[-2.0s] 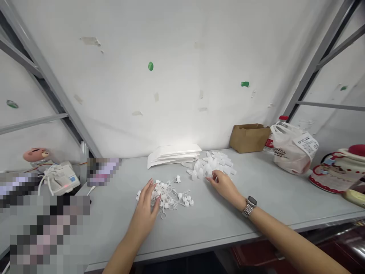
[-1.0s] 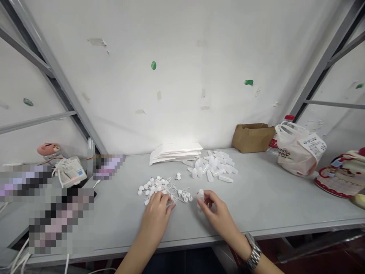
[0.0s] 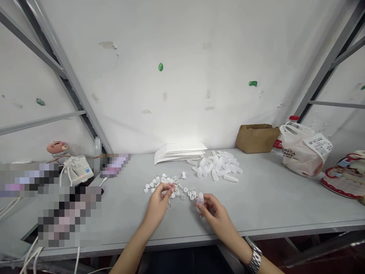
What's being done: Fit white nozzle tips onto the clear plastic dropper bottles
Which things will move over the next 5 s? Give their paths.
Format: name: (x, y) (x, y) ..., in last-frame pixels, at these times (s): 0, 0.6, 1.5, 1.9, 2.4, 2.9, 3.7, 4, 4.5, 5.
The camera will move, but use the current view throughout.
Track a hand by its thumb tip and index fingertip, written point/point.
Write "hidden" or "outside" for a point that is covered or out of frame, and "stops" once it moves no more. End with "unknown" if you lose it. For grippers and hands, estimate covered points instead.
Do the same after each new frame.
clear plastic dropper bottle: (200, 199) (199, 199) (195, 207) (197, 206) (196, 208) (197, 209) (199, 216) (191, 206) (188, 205) (189, 213)
thin white tip-cover tether: (172, 188) (173, 175) (201, 192) (206, 201) (208, 205) (207, 201) (211, 215) (201, 197) (198, 197) (203, 204)
left hand: (173, 186)/(172, 191) (168, 183)/(168, 187) (191, 199)/(188, 201) (194, 202)/(190, 193) (196, 202)/(192, 197) (198, 209)/(198, 198) (199, 209)/(203, 211) (184, 195)/(189, 195) (183, 193)/(189, 197) (186, 196)/(192, 202)
right hand: (198, 203)/(197, 201) (197, 204)/(196, 202) (195, 211)/(193, 208) (196, 210)/(193, 203) (195, 213)/(191, 207) (197, 213)/(192, 210) (200, 219)/(196, 225) (190, 210)/(187, 209) (188, 209)/(184, 216) (193, 214)/(190, 228)

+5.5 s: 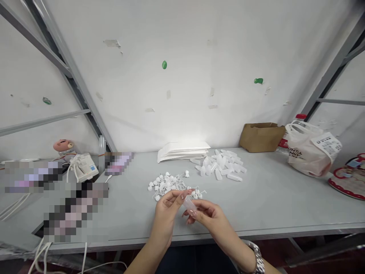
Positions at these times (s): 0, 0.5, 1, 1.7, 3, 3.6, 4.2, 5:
clear plastic dropper bottle: (190, 205) (194, 209) (194, 204) (194, 210) (194, 212) (193, 210) (197, 204) (171, 186)
thin white tip-cover tether: (206, 202) (204, 202) (206, 192) (207, 205) (206, 198) (205, 191) (204, 186) (179, 177)
left hand: (185, 192)/(189, 196) (187, 195)/(196, 199) (183, 189)/(194, 188) (188, 195)/(192, 198) (187, 197)/(193, 199) (186, 197)/(191, 200) (189, 199)/(192, 199) (177, 184)/(175, 179)
right hand: (190, 210)/(185, 209) (195, 210)/(192, 221) (199, 203)/(190, 213) (197, 205)/(190, 219) (198, 210)/(195, 228) (196, 207)/(188, 221) (194, 208)/(190, 206) (201, 198)/(199, 196)

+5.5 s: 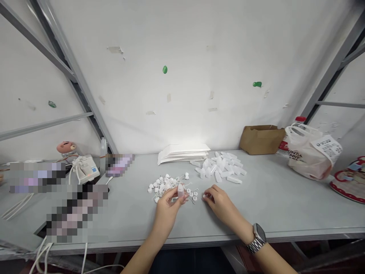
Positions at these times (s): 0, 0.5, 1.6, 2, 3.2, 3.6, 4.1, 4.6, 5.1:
clear plastic dropper bottle: (181, 193) (191, 197) (204, 222) (203, 219) hidden hidden hidden hidden (186, 200)
thin white tip-cover tether: (189, 184) hidden (219, 238) (216, 226) hidden hidden hidden hidden (201, 197)
white nozzle tip cap: (204, 196) (204, 193) (209, 216) (209, 213) (202, 206) (203, 206) (202, 207) (195, 199) (187, 192)
left hand: (187, 194)/(185, 186) (193, 203)/(193, 190) (207, 224)/(215, 228) (208, 223)/(211, 220) (194, 216)/(203, 204) (192, 214)/(202, 201) (191, 214)/(203, 202) (191, 214)/(204, 204) (187, 198)/(188, 187)
right hand: (206, 195)/(204, 197) (204, 193)/(204, 194) (210, 215)/(205, 218) (209, 212)/(209, 216) (206, 204)/(211, 215) (204, 206)/(208, 213) (203, 204)/(205, 214) (202, 204)/(205, 215) (203, 203)/(195, 194)

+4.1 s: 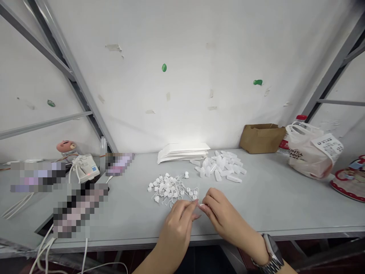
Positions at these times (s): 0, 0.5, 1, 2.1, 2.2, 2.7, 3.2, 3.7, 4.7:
clear plastic dropper bottle: hidden hidden (185, 199) (194, 205) (195, 206) (197, 206) (197, 206) (198, 207) (201, 212)
thin white tip-cover tether: hidden hidden (201, 196) (206, 200) stops
white nozzle tip cap: (201, 205) (194, 198) (186, 191) (199, 203) (200, 204) (201, 204) (201, 204) (202, 205) (203, 206)
left hand: (191, 213)/(202, 201) (190, 213)/(203, 203) (186, 197)/(187, 186) (187, 210)/(199, 195) (188, 212)/(200, 197) (187, 213)/(202, 198) (187, 214)/(203, 198) (189, 214)/(203, 197) (198, 217)/(204, 200)
right hand: (203, 203)/(204, 213) (202, 202)/(204, 214) (202, 202)/(194, 193) (216, 197)/(211, 197) (215, 197)/(213, 199) (213, 195)/(211, 205) (213, 196)/(210, 204) (212, 193)/(208, 203) (208, 197)/(208, 208)

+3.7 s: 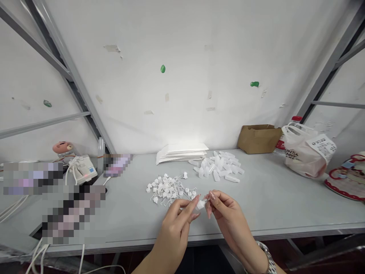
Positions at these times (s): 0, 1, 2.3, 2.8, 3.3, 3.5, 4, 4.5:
clear plastic dropper bottle: (197, 207) (200, 213) (176, 164) stops
white nozzle tip cap: (201, 205) (202, 206) (176, 157) (176, 161) stops
clear plastic dropper bottle: hidden hidden hidden hidden hidden hidden (199, 180) (193, 198)
left hand: (188, 214)/(202, 197) (197, 217)/(203, 200) (159, 184)/(162, 177) (159, 193)/(160, 190) (174, 200)/(171, 204) (172, 200)/(172, 202) (170, 195)/(171, 200) (172, 186)/(176, 187)
right hand: (210, 193)/(207, 203) (207, 197)/(207, 208) (174, 155)/(175, 154) (202, 163)/(202, 162) (198, 174)/(199, 173) (197, 176)/(197, 176) (203, 182)/(201, 180) (195, 201)/(194, 196)

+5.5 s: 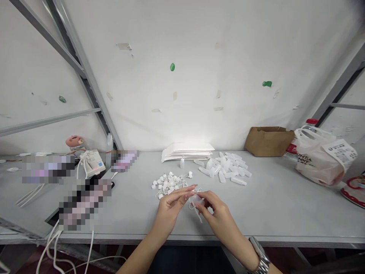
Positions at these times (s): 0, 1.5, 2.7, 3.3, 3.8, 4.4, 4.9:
clear plastic dropper bottle: (197, 201) (195, 205) (194, 211) (192, 207) (196, 210) (198, 207) (201, 204)
thin white tip-cover tether: (197, 212) hidden (187, 212) (190, 198) (191, 196) (192, 218) (195, 199)
left hand: (189, 193)/(196, 194) (191, 194)/(196, 196) (189, 195)/(198, 201) (187, 192)/(196, 196) (190, 197)/(197, 197) (189, 205)/(192, 211) (158, 179)/(183, 178)
right hand: (196, 202)/(193, 197) (193, 212)/(192, 208) (198, 209)/(197, 222) (190, 216)/(190, 210) (199, 210)/(195, 219) (202, 207)/(195, 215) (204, 206)/(198, 211)

